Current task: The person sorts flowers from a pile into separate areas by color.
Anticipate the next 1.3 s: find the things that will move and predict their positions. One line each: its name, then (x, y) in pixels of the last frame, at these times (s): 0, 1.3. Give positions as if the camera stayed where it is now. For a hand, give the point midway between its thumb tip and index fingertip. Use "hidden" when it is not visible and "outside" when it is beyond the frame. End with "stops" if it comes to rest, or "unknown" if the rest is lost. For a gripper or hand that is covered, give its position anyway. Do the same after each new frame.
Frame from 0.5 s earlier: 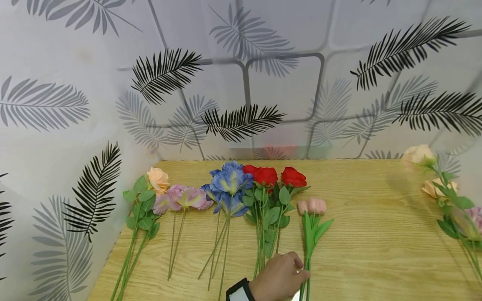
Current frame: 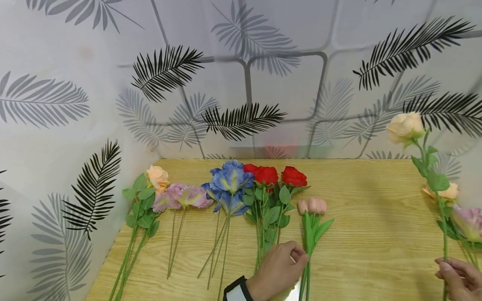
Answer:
pale peach rose with leafy stem: (435, 180) (303, 187)
right hand: (430, 249) (310, 264)

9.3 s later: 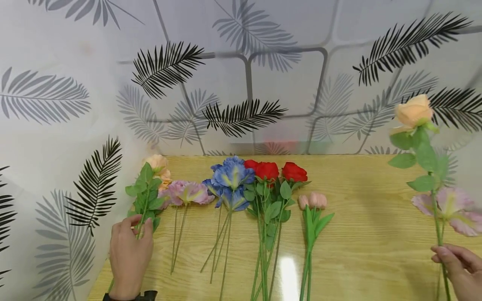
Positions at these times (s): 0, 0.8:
left hand: (156, 213) (243, 214)

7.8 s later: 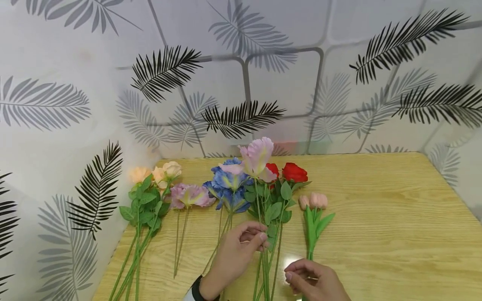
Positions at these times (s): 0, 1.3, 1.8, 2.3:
lilac-pink flower on bare stem: (257, 182) (197, 192) (199, 196) (199, 196)
left hand: (265, 226) (204, 220) stops
right hand: (283, 262) (302, 257) (306, 257) (312, 256)

